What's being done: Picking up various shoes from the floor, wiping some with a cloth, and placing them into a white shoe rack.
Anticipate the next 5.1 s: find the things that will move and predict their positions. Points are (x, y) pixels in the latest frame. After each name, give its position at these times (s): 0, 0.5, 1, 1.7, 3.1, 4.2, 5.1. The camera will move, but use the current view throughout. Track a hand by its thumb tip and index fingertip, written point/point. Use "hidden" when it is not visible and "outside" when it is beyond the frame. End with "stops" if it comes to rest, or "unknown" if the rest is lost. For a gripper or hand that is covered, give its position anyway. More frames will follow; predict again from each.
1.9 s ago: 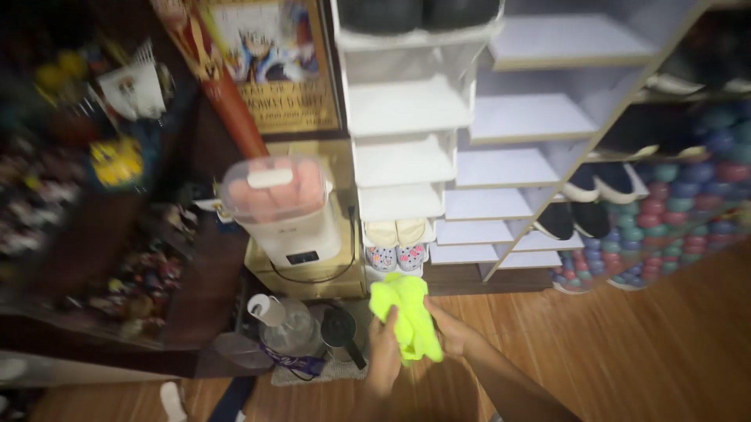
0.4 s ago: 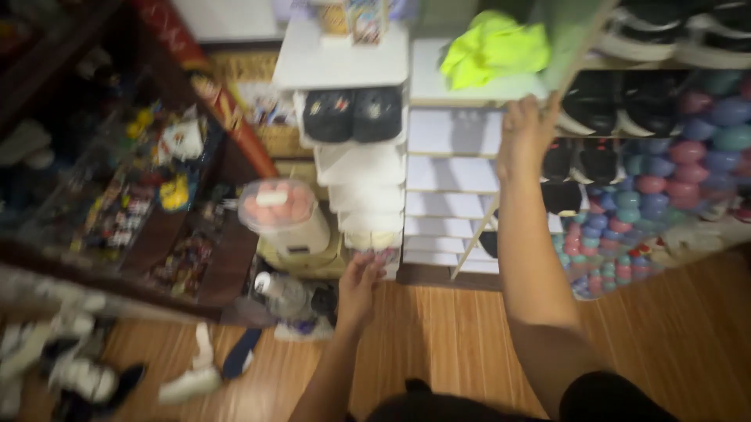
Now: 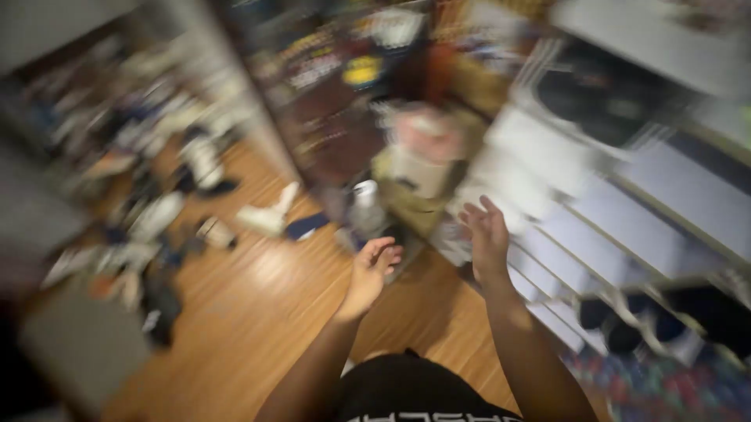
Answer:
white clog with letter charms: (202, 161) (202, 161) (202, 161) (202, 161) (181, 182) (77, 175) (94, 195)
left hand: (389, 250)/(392, 242) (267, 335)/(269, 328) (150, 342)/(155, 333) (91, 338)/(98, 329) (117, 209)/(119, 206) (89, 195)/(63, 204) (96, 213)/(93, 215)
right hand: (479, 215)/(484, 200) (330, 245)/(326, 235) (248, 255)/(246, 250) (181, 251)/(184, 247) (171, 192)/(174, 177) (64, 177)/(69, 174) (134, 181)/(136, 171)

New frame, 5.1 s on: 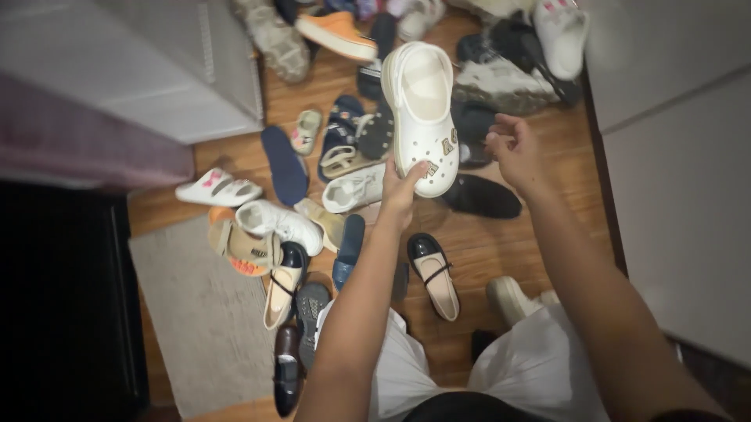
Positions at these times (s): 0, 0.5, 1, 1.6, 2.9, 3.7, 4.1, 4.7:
white clog with letter charms: (422, 117) (543, 160) (609, 205) (633, 226) (638, 272) outside outside outside
white clog with butterfly charm: (510, 299) (510, 299) (510, 299) (506, 309) (535, 236) (583, 229) (647, 258) outside
left hand: (426, 164)/(406, 148) (523, 199)/(504, 172) (584, 223)/(571, 196) (602, 249)/(583, 218) (571, 288)/(573, 250) (609, 289)/(598, 262) (624, 300)/(629, 286) outside
right hand: (491, 136)/(497, 117) (607, 204)/(609, 197) (600, 278)/(600, 281) (544, 305)/(543, 316) (632, 287)/(597, 271) outside outside/(717, 398) outside

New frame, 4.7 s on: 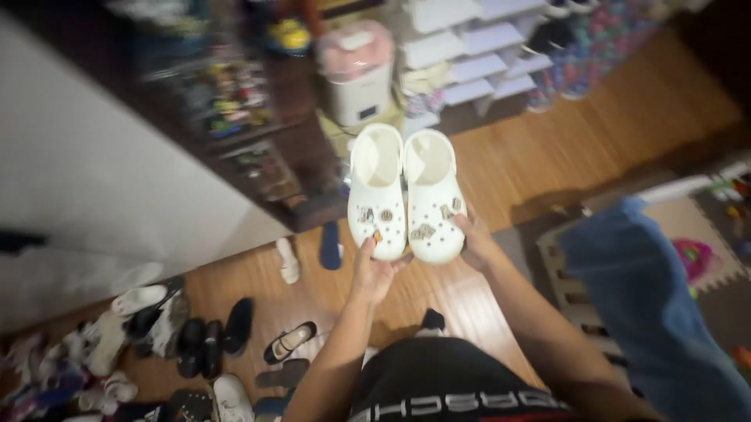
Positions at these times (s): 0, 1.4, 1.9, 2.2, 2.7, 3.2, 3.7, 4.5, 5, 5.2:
white clog with letter charms: (433, 196) outside outside stops
white clog with butterfly charm: (377, 191) outside outside outside outside outside outside outside outside (548, 1)
left hand: (370, 237)/(385, 219) (482, 46)/(491, 43) (530, 32)/(524, 31) (564, 11)/(541, 10) (562, 7)/(532, 10) outside outside/(503, 1) (502, 1)/outside (529, 38)/(487, 16) (521, 64)/(476, 30)
right hand: (455, 213)/(450, 197) outside outside outside outside outside outside outside outside outside

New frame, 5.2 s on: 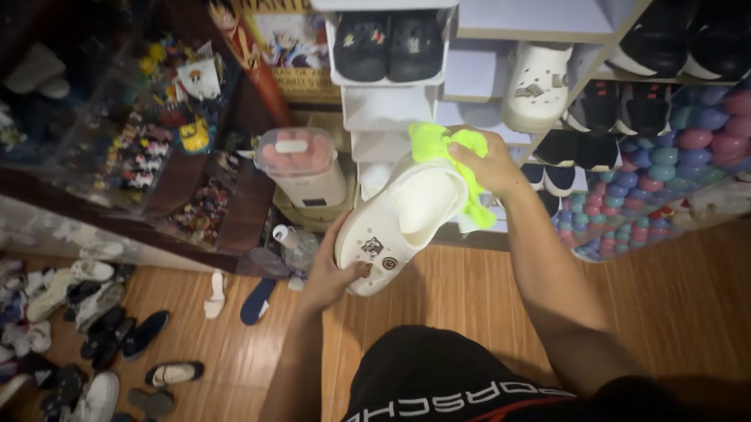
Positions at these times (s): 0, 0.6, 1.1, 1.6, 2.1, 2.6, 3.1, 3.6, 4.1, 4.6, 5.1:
neon yellow cloth: (455, 155) (403, 204) (386, 179) (367, 161) (409, 174) (408, 191) (402, 205) (411, 197) (401, 168) (398, 195) (415, 197)
white clog with butterfly charm: (397, 226) (406, 265) (407, 245) (431, 217) (410, 228) (474, 209) (483, 220) (486, 222) (466, 205) (473, 212) (462, 193)
left hand: (366, 267)/(348, 214) (379, 267)/(365, 179) (384, 243)/(371, 200) (390, 221)/(379, 192) (397, 196)/(401, 172) (403, 231)/(411, 192) (388, 250)/(393, 233) (430, 221)/(424, 183) (396, 150)/(392, 141) (420, 190)/(422, 173) (422, 170)/(407, 153)
right hand: (450, 147)/(444, 140) (378, 210)/(389, 196) (436, 208)/(455, 204) (418, 242)/(438, 218) (413, 230)/(414, 221) (428, 210)/(426, 196) (452, 199)/(447, 194) (444, 200)/(444, 199) (453, 209)/(454, 201) (458, 216)/(460, 205) (482, 203)/(475, 199)

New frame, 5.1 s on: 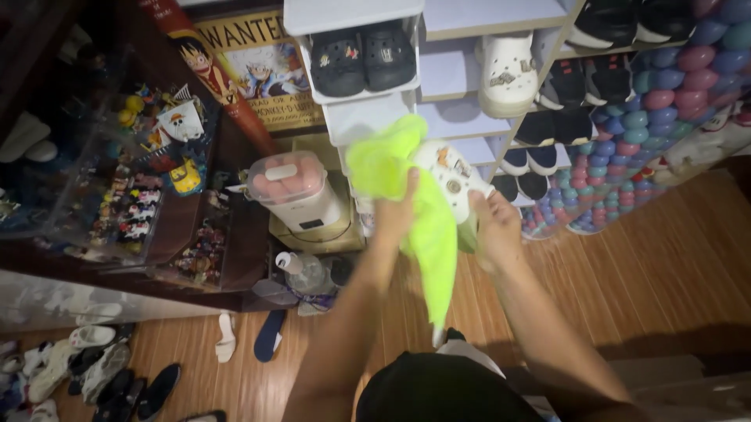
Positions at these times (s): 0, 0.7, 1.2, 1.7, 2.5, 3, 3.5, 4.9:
neon yellow cloth: (411, 199) (453, 250) (465, 80) (456, 92) (475, 86) stops
white clog with butterfly charm: (455, 188) (539, 170) (593, 169) (630, 108) (618, 84) (549, 156) (516, 184) (457, 228)
left hand: (413, 173)/(395, 159) (459, 247)/(455, 230) (473, 79)/(465, 62) (487, 55)/(470, 28) (502, 203)/(491, 174) (470, 237)/(477, 225) (462, 242)/(475, 233) (445, 275)/(426, 249)
right hand: (476, 194)/(468, 191) (550, 186)/(539, 176) (544, 199)/(537, 195) (551, 179)/(548, 173) (534, 157)/(535, 141) (495, 190)/(492, 176) (480, 197)/(478, 186) (456, 244)/(474, 208)

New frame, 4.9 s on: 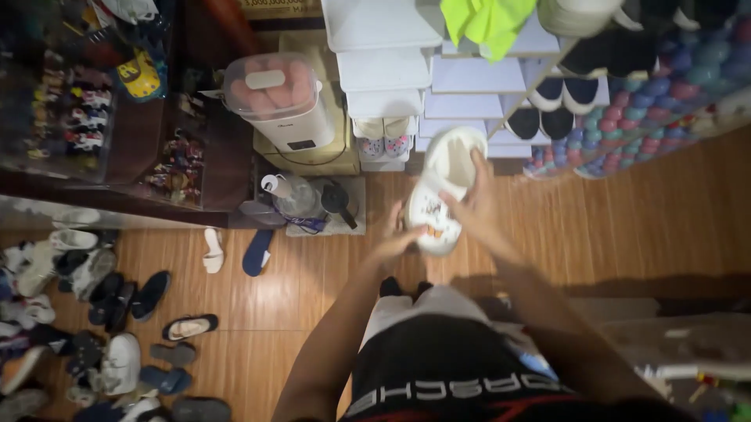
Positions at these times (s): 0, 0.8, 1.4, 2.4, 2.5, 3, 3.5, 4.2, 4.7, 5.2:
white clog with letter charms: (577, 14) (577, 14) (577, 14) (577, 14) (577, 14) (577, 14) (577, 14) (577, 14) outside (692, 1)
white clog with butterfly charm: (444, 191) (379, 189) (373, 176) (376, 168) (376, 169) (375, 168) (375, 168) hidden hidden hidden
left hand: (426, 225)/(409, 193) (382, 214)/(373, 209) (377, 202)/(370, 195) (377, 201)/(373, 191) (376, 202)/(372, 191) (375, 203)/(371, 192) (408, 208)/(405, 197) (456, 165)/(453, 143) (568, 94)/(549, 64) (648, 90)/(626, 72)
right hand: (442, 193)/(469, 152) (393, 217)/(398, 213) (389, 182)/(392, 179) (391, 164)/(399, 164) (391, 163)/(400, 163) (394, 177)/(397, 175) (437, 174)/(435, 177) (699, 5)/(589, 14) (723, 8)/outside (724, 74)/(634, 48)

